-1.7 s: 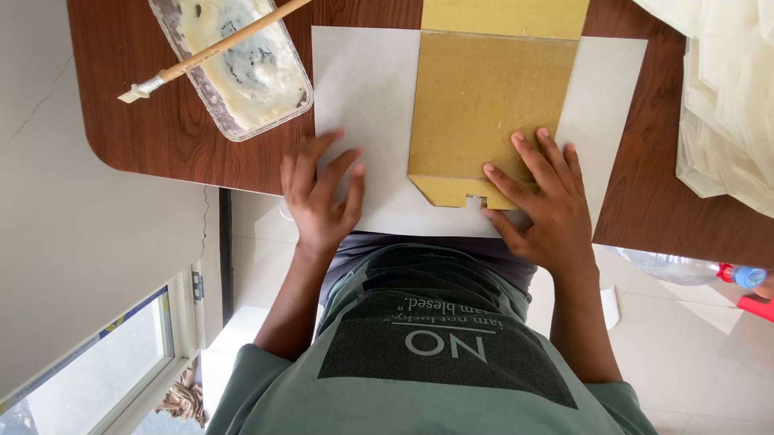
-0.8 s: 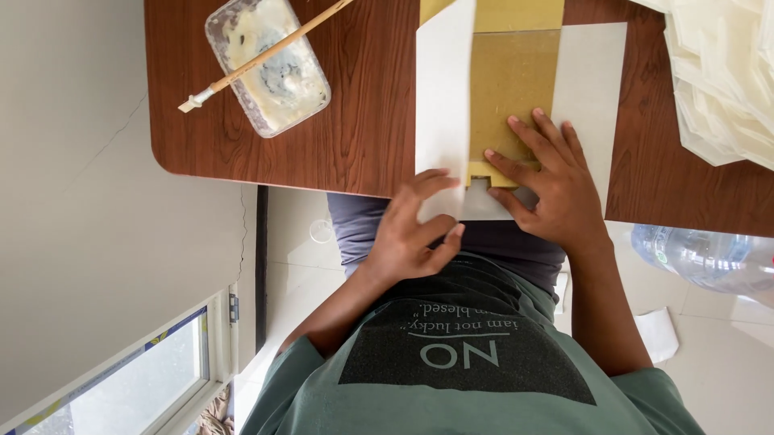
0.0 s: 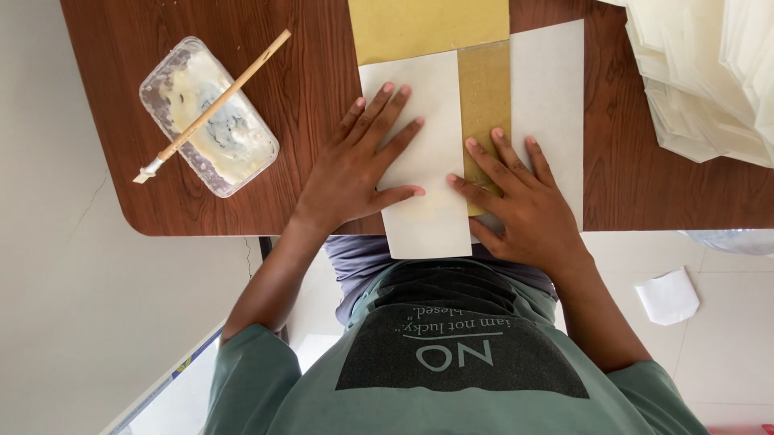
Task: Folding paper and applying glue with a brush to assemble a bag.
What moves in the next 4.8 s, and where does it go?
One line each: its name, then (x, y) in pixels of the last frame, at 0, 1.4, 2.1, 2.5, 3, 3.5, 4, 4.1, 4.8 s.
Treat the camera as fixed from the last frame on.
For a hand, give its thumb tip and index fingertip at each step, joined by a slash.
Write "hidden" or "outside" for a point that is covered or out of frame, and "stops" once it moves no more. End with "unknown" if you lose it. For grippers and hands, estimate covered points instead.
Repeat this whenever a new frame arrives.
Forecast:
white paper sheet: (478, 143) (474, 144) (473, 142) (474, 139) (459, 161) (465, 152) (467, 134) (468, 136) (471, 143)
left hand: (428, 187)/(423, 118) (432, 210)/(398, 99) (438, 212)/(401, 96) (392, 135)/(402, 98) unknown
right hand: (469, 218)/(450, 178) (471, 215)/(459, 163) (469, 209)/(474, 160) (504, 202)/(479, 174) (392, 251)/(375, 182) (401, 261)/(387, 231) (478, 108)/(455, 91) (493, 72)/(458, 52) (487, 50)/(445, 33)

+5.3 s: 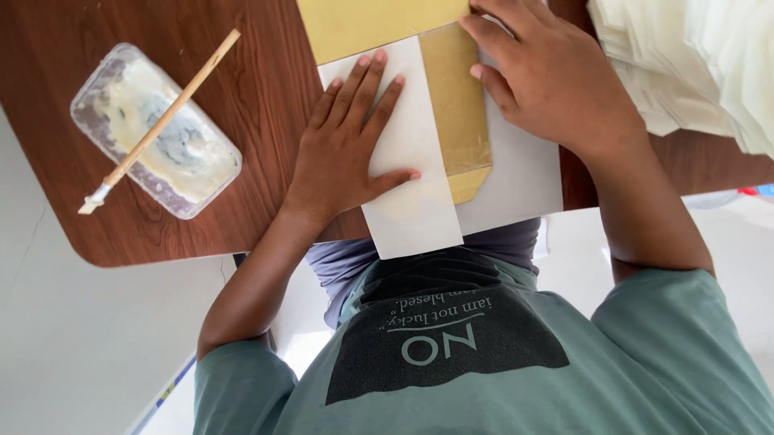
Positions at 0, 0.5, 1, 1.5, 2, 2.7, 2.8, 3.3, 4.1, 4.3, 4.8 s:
white paper sheet: (447, 139) (450, 136) (452, 137) (427, 143) (415, 143) stops
left hand: (427, 170)/(402, 77) (425, 174)/(465, 108) (424, 171)/(461, 110) (426, 160)/(400, 83) (396, 144)/(402, 90) (398, 145)/(402, 93) (398, 145)/(403, 92) (396, 145)/(395, 93) (434, 209)/(392, 106) stops
right hand: (485, 66)/(474, 19) (516, 107)/(539, 79) (516, 104)/(583, 42) (463, 98)/(501, 115) (422, 113)/(450, 119) (415, 107)/(443, 123) (418, 111)/(436, 116) (444, 90)/(440, 39) (443, 90)/(432, 60) (443, 95)/(428, 61) (435, 108)/(424, 66)

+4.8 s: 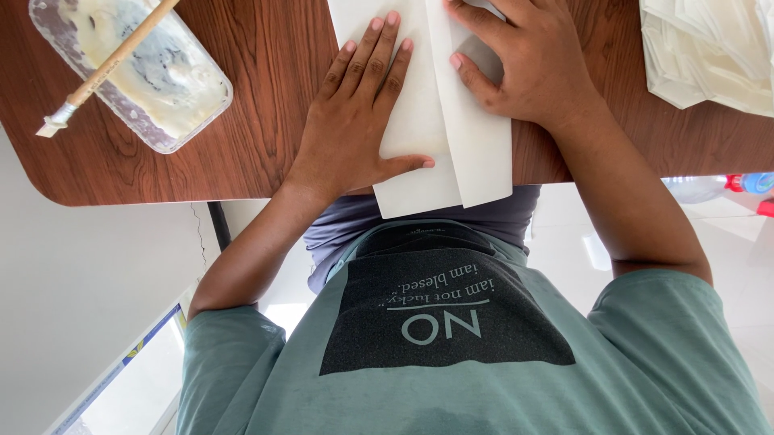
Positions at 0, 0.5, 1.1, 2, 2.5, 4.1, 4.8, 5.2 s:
white paper sheet: (429, 93) (428, 94) (428, 97) (421, 88) (420, 96) (434, 65) (448, 66) (448, 66)
wooden-handled glue brush: (133, 40) (133, 40) (133, 40) (133, 40) (133, 40) (72, 45) (378, 88) (289, 19)
left hand: (442, 164)/(410, 41) (444, 166)/(409, 38) (445, 175)/(408, 34) (399, 129)/(367, 7) (406, 143)/(366, 0) (66, 17)/(66, 37) (189, 120)/(12, 23) (238, 108)/(27, 40)
right hand: (455, 54)/(450, 1) (449, 72)/(446, 10) (442, 205)/(432, 128) (475, 76)/(472, 5) (461, 106)/(452, 19) (370, 145)/(368, 149) (244, 87)/(246, 67) (146, 61)/(156, 34)

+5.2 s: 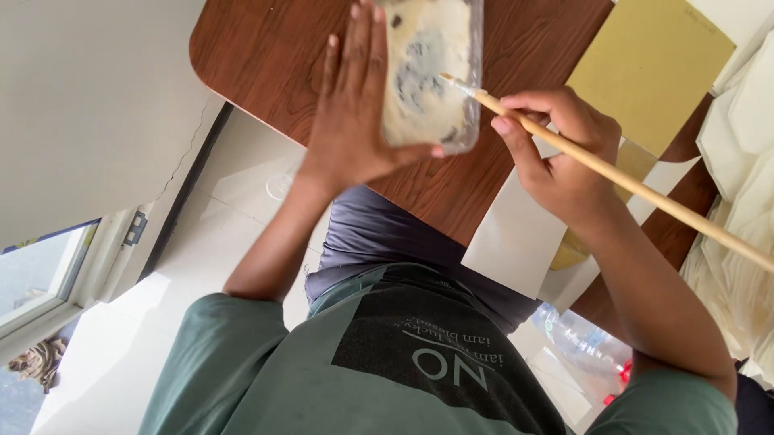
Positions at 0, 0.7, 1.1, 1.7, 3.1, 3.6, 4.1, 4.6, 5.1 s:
wooden-handled glue brush: (611, 173) (557, 161) (591, 115) (669, 125) (689, 207) (719, 248) (668, 291) (674, 189) (691, 264)
clear plastic glue container: (427, 70) (434, 92) (434, 94) (440, 92) (450, 94) stops
left hand: (452, 157)/(377, 21) (461, 190)/(387, 53) (460, 189)/(387, 53) (459, 180)/(389, 54) (574, 239)/(593, 162) stops
right hand: (496, 122)/(508, 110) (467, 110)/(476, 109) (476, 94)/(479, 98) (651, 109)/(650, 103) (660, 210)/(631, 211) (655, 198)/(637, 195) (645, 215)/(641, 215) (680, 186)/(643, 192) (668, 194)/(659, 191)

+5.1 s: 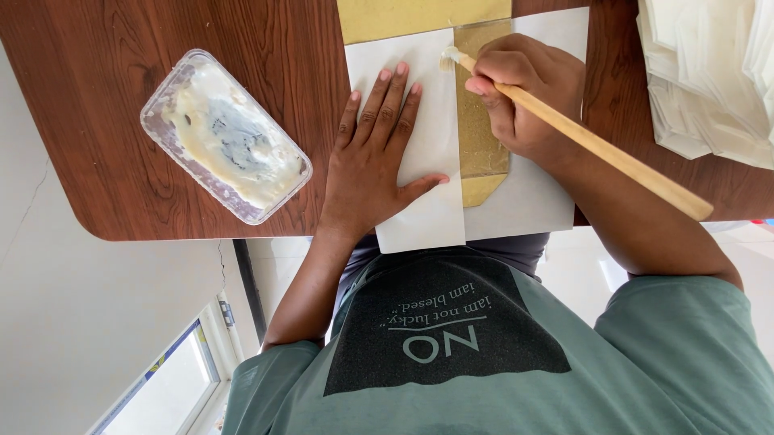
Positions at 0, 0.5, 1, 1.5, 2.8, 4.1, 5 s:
wooden-handled glue brush: (574, 132) (522, 46) (582, 164) (524, 62) (591, 142) (613, 123) (595, 159)
left hand: (454, 173)/(418, 85) (454, 174)/(419, 85) (453, 174)/(417, 86) (453, 174)/(417, 85) (458, 182)/(419, 84) (458, 196)/(425, 60) (456, 194)/(424, 62)
right hand: (478, 81)/(486, 74) (496, 47)/(491, 65) (493, 99)/(490, 95) (496, 83)/(480, 105) (497, 77)/(490, 62) (488, 100)/(490, 105) (488, 96)/(490, 102)

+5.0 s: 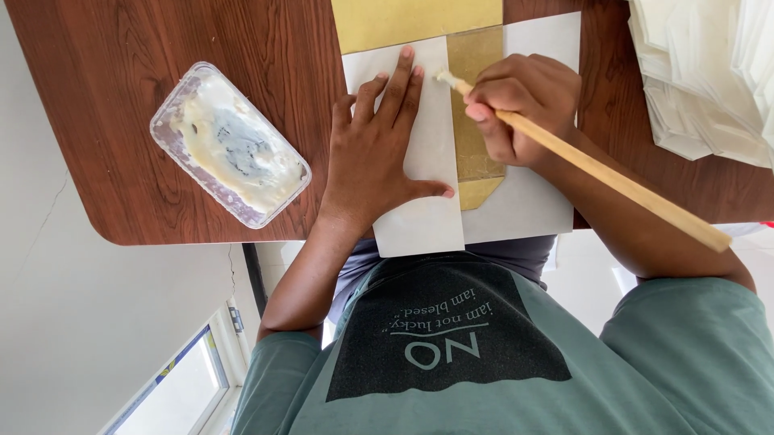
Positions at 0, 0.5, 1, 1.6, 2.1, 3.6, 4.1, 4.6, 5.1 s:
wooden-handled glue brush: (580, 160) (500, 72) (593, 99) (598, 100) (610, 109) (542, 53) (545, 72) (393, 187) (313, 212)
clear plastic glue container: (230, 145) (230, 145) (230, 145) (230, 145) (230, 145) (230, 145) (231, 143) (246, 183) (244, 183)
left hand: (452, 198)/(414, 69) (452, 198)/(416, 70) (452, 199)/(416, 71) (453, 203)/(414, 69) (454, 203)/(416, 70) (448, 165)/(409, 70) (294, 182)/(156, 114) (177, 200)/(163, 149) (189, 195)/(170, 144)
right hand: (473, 100)/(477, 106) (470, 86)/(470, 102) (466, 73)/(473, 66) (458, 119)/(481, 124) (486, 101)/(487, 109) (532, 52)/(510, 62) (496, 74)/(506, 65) (307, 178)/(306, 167) (252, 188)/(250, 185)

